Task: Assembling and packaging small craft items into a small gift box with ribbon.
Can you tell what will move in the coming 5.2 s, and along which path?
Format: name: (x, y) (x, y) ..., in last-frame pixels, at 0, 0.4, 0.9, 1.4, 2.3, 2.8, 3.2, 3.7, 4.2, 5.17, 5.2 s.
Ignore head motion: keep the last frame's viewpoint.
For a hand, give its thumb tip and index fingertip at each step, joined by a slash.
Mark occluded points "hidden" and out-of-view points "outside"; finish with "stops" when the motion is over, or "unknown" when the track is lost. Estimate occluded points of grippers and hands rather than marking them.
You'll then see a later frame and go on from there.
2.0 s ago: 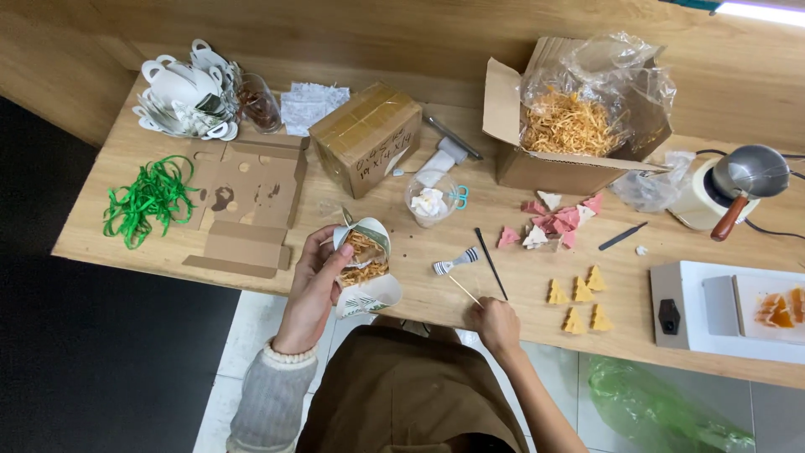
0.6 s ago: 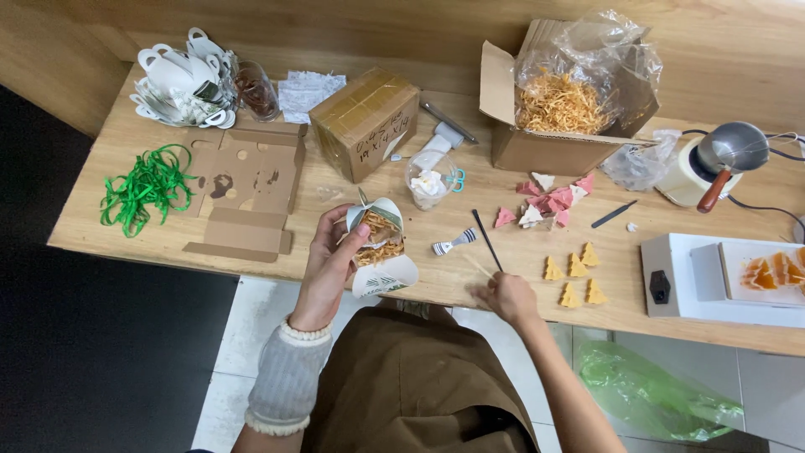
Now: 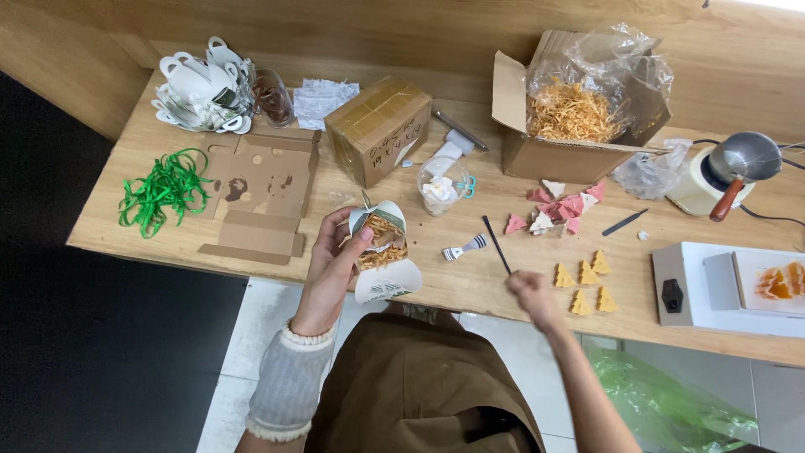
small green and white leaf-print gift box: (381, 247) (392, 246) (461, 258) (455, 252) (492, 331) (483, 328) (473, 338) (453, 282) (464, 276) (457, 251) (458, 252)
thin wooden skewer: (550, 358) (591, 411) (592, 261) (697, 305) (540, 259) (541, 220) (562, 241) (573, 286) (622, 272) (559, 266) (560, 266)
left hand: (365, 231)/(360, 211) (375, 233)/(370, 212) (458, 254)/(446, 211) (453, 258)/(440, 206) (490, 340)/(523, 262) (474, 336)/(506, 261) (467, 344)/(503, 265) (449, 292)/(460, 223) (462, 282)/(465, 220) (452, 262)/(441, 202) (452, 263)/(441, 202)
right hand: (510, 280)/(506, 287) (610, 440)/(604, 421) (564, 253)/(525, 257) (649, 360)/(631, 294) (549, 288)/(542, 227) (549, 254)/(561, 204) (527, 252)/(527, 232) (575, 324)/(565, 310) (608, 292)/(604, 299) (544, 257)/(535, 262) (543, 258)/(535, 263)

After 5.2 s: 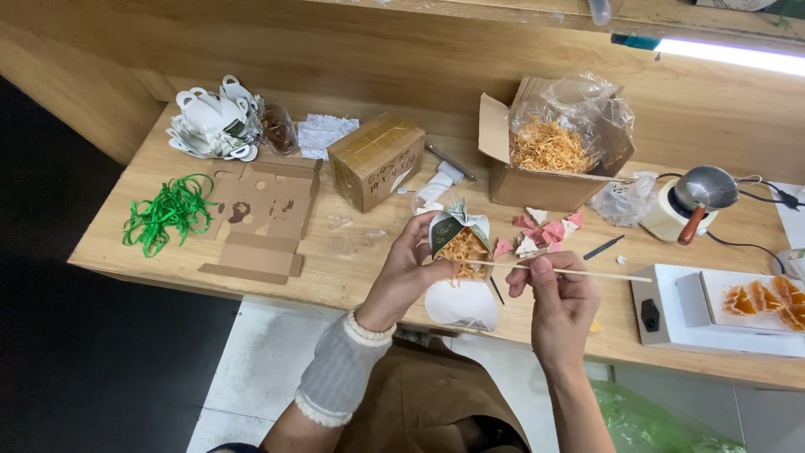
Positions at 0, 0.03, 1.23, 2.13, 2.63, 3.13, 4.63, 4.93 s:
small green and white leaf-print gift box: (460, 258) (461, 258) (457, 255) (463, 257) (447, 251) (474, 270) (455, 275) (458, 275)
thin wooden skewer: (551, 269) (552, 269) (543, 326) (535, 280) (576, 296) (534, 288) (487, 274) (508, 273)
left hand: (456, 266)/(446, 214) (456, 267)/(446, 214) (460, 259)/(443, 224) (458, 254)/(444, 218) (444, 250)/(429, 218) (432, 261)/(427, 242) (434, 257)/(454, 242) (435, 256)/(454, 239)
right hand: (538, 261)/(530, 267) (537, 262)/(530, 267) (514, 295)/(519, 294) (503, 277)/(503, 274) (560, 285)/(560, 278) (530, 291)/(514, 283) (455, 279)/(458, 265) (471, 278)/(470, 270)

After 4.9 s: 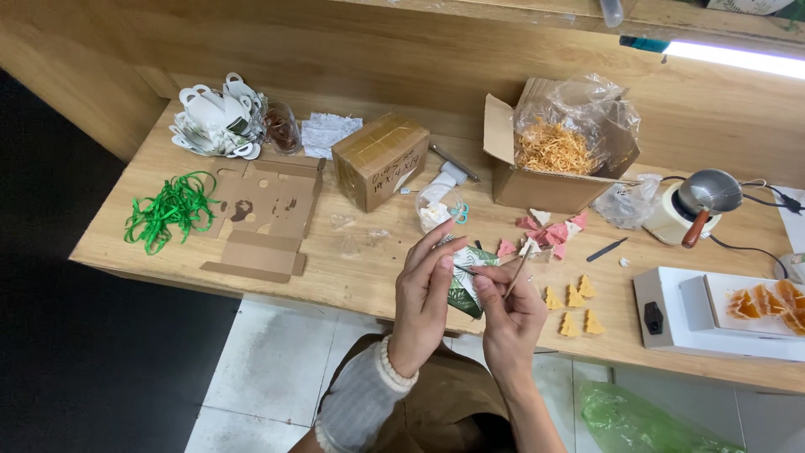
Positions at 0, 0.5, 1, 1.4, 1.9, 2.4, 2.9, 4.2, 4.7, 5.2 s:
small green and white leaf-print gift box: (468, 277) (436, 280) (399, 270) (394, 267) (394, 267) (398, 266) (409, 267) stops
thin wooden skewer: (516, 276) (518, 242) (515, 272) (456, 279) (567, 270) (560, 286) (551, 298) (559, 297) (532, 282) (528, 280)
left hand: (445, 257)/(463, 241) (444, 293)/(430, 251) (422, 275)/(402, 245) (451, 296)/(453, 285) (374, 269)/(369, 279) (406, 288)/(379, 251) (391, 246)/(387, 243) (540, 137)/(546, 101) (322, 301)/(327, 293) (354, 302)/(356, 288)
right hand: (479, 280)/(478, 272) (493, 276)/(493, 263) (492, 277)/(492, 280) (463, 297)/(460, 286) (542, 283)/(538, 308) (543, 304)/(540, 302) (539, 317)/(537, 320) (545, 328)/(553, 319) (502, 294)/(503, 274) (467, 275)/(462, 268)

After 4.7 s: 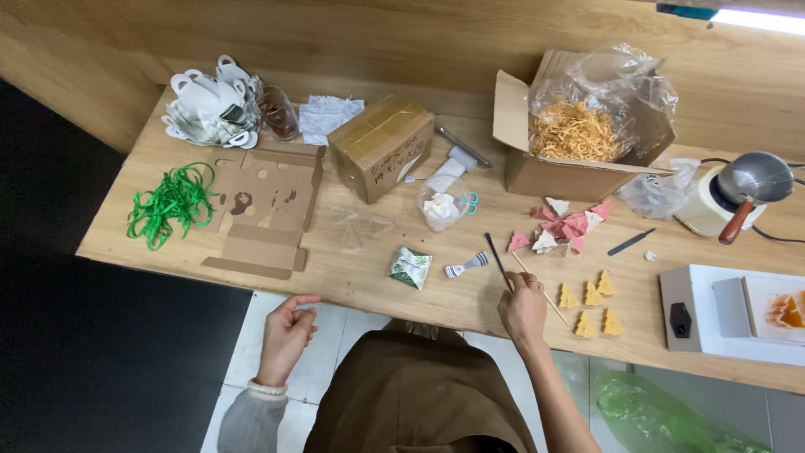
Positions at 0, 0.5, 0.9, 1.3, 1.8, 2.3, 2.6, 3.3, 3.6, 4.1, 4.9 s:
small white tool with dark stripes: (467, 264) (460, 277) (454, 267) (449, 264) (489, 292) (483, 303) (483, 304) (481, 306) (479, 305) (473, 261) (507, 245)
left hand: (314, 312)/(320, 302) (346, 315)/(348, 299) (357, 309)/(358, 301) (379, 311)/(381, 304) (399, 318)/(402, 312) (416, 326)/(416, 320) (416, 329)/(416, 322) (409, 329)/(411, 322) (410, 331)/(411, 322) (442, 276)/(435, 256) (501, 225)/(501, 226)
right hand: (508, 296)/(509, 274) (472, 273)/(466, 264) (466, 277)/(460, 261) (453, 276)/(451, 257) (491, 287)/(490, 286) (492, 303)/(491, 306) (491, 303)/(491, 305) (486, 306)/(492, 307) (483, 305)/(486, 308) (481, 265)/(481, 264) (516, 249)/(516, 243)

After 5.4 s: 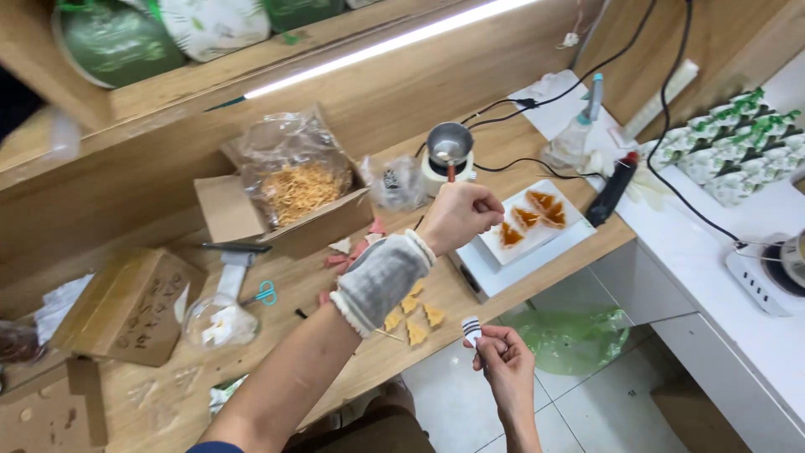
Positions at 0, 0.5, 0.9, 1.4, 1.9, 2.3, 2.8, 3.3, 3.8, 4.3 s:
small white tool with dark stripes: (474, 336) (491, 354) (476, 333) (456, 317) (353, 366) (304, 353) (237, 315) (229, 315) (246, 309) (239, 315)
left hand: (498, 219)/(497, 213) (446, 133)/(447, 135) (449, 127)/(450, 124) (318, 229)/(318, 223) (223, 330)/(228, 310) (230, 325)/(227, 302) (216, 334)/(192, 290) (204, 332)/(210, 309) (216, 321)/(208, 311) (209, 335)/(206, 318)
right hand: (480, 340)/(479, 331) (497, 360)/(497, 353) (483, 338)/(482, 332) (463, 321)/(460, 313) (364, 360)/(362, 352) (323, 348)/(320, 341) (253, 300)/(246, 300) (245, 298)/(234, 298) (272, 302)/(264, 296) (266, 300)/(260, 296)

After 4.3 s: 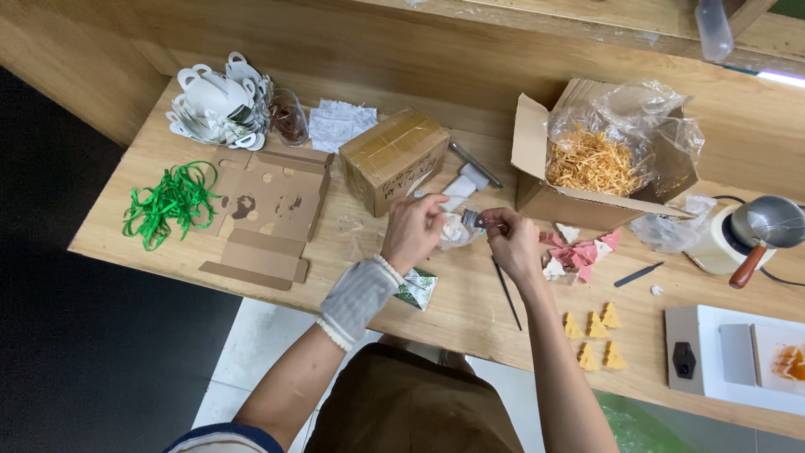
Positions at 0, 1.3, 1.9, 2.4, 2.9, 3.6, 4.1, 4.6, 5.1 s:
small green and white leaf-print gift box: (418, 289) (418, 289) (418, 289) (418, 289) (418, 289) (418, 289) (402, 284) (425, 289) (432, 291)
small white tool with dark stripes: (473, 219) (457, 285) stops
single green ribbon: hidden hidden hidden hidden (162, 192) (377, 257) (459, 316) (455, 306) (444, 282)
left hand: (443, 217)/(448, 201) (344, 293)/(343, 274) (274, 220)/(284, 225) (199, 222)/(192, 219) (161, 184)/(160, 185) (380, 256)/(391, 251) (406, 302)/(393, 271) (409, 300)/(417, 266) (427, 296)/(428, 282)
right hand: (495, 222)/(489, 214) (447, 273)/(460, 256) (422, 300)/(434, 319) unknown

